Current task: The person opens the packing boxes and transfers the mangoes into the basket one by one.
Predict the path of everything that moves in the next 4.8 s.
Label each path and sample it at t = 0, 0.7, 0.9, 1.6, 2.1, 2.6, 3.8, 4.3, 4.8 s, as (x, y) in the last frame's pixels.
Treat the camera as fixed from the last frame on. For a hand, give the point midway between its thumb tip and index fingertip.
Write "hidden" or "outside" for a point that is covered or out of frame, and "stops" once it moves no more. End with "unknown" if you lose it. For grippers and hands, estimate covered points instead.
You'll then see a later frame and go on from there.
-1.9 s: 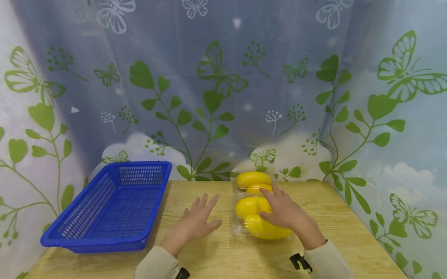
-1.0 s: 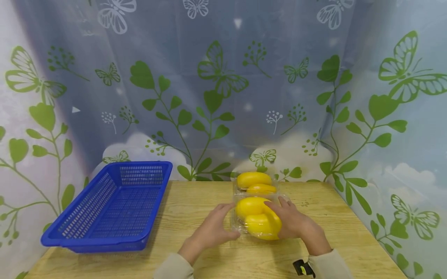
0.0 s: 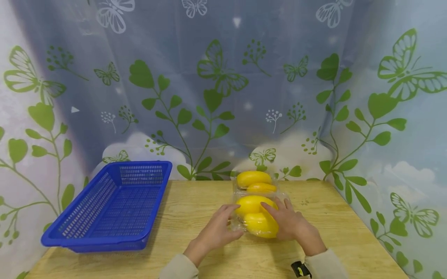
right hand: (267, 215) (266, 215) (267, 214) (267, 214) (267, 214) (265, 215) (263, 216) (265, 214) (267, 206)

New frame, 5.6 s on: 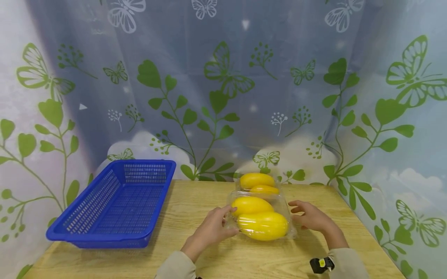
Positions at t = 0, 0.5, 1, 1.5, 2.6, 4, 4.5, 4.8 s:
left hand: (238, 216) (234, 211) (233, 211) (233, 215) (234, 218) (234, 217) (233, 220) (231, 223)
right hand: (286, 206) (284, 208) (282, 210) (280, 211) stops

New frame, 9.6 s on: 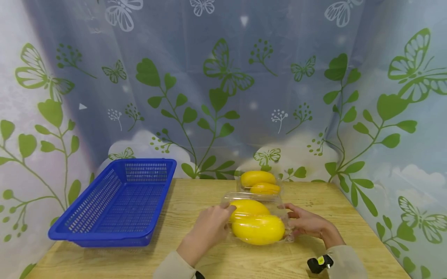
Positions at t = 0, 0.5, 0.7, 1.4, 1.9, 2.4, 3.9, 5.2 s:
clear plastic clamshell box: (256, 219) (255, 217) (255, 216) (255, 211) (254, 209) stops
left hand: (228, 212) (229, 195) (228, 194) (228, 179) (223, 171) (224, 176) (246, 198) (261, 221)

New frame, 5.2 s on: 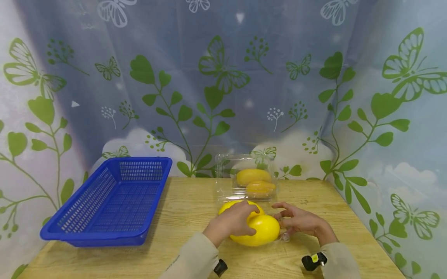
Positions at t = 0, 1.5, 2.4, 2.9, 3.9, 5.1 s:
left hand: (256, 219) (261, 221) (269, 222) (269, 223) (270, 223) (267, 216)

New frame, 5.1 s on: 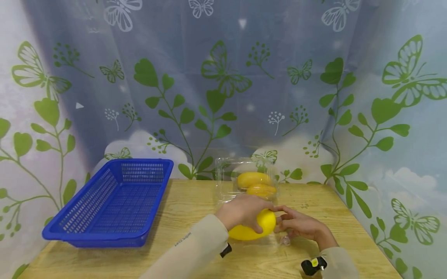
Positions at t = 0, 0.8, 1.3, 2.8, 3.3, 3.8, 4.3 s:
large yellow mango: (251, 226) (245, 222) (236, 219) (221, 209) (214, 208) (211, 206) (204, 204)
left hand: (267, 218) (260, 215) (252, 211) (237, 199) (232, 197) (228, 195) (221, 192)

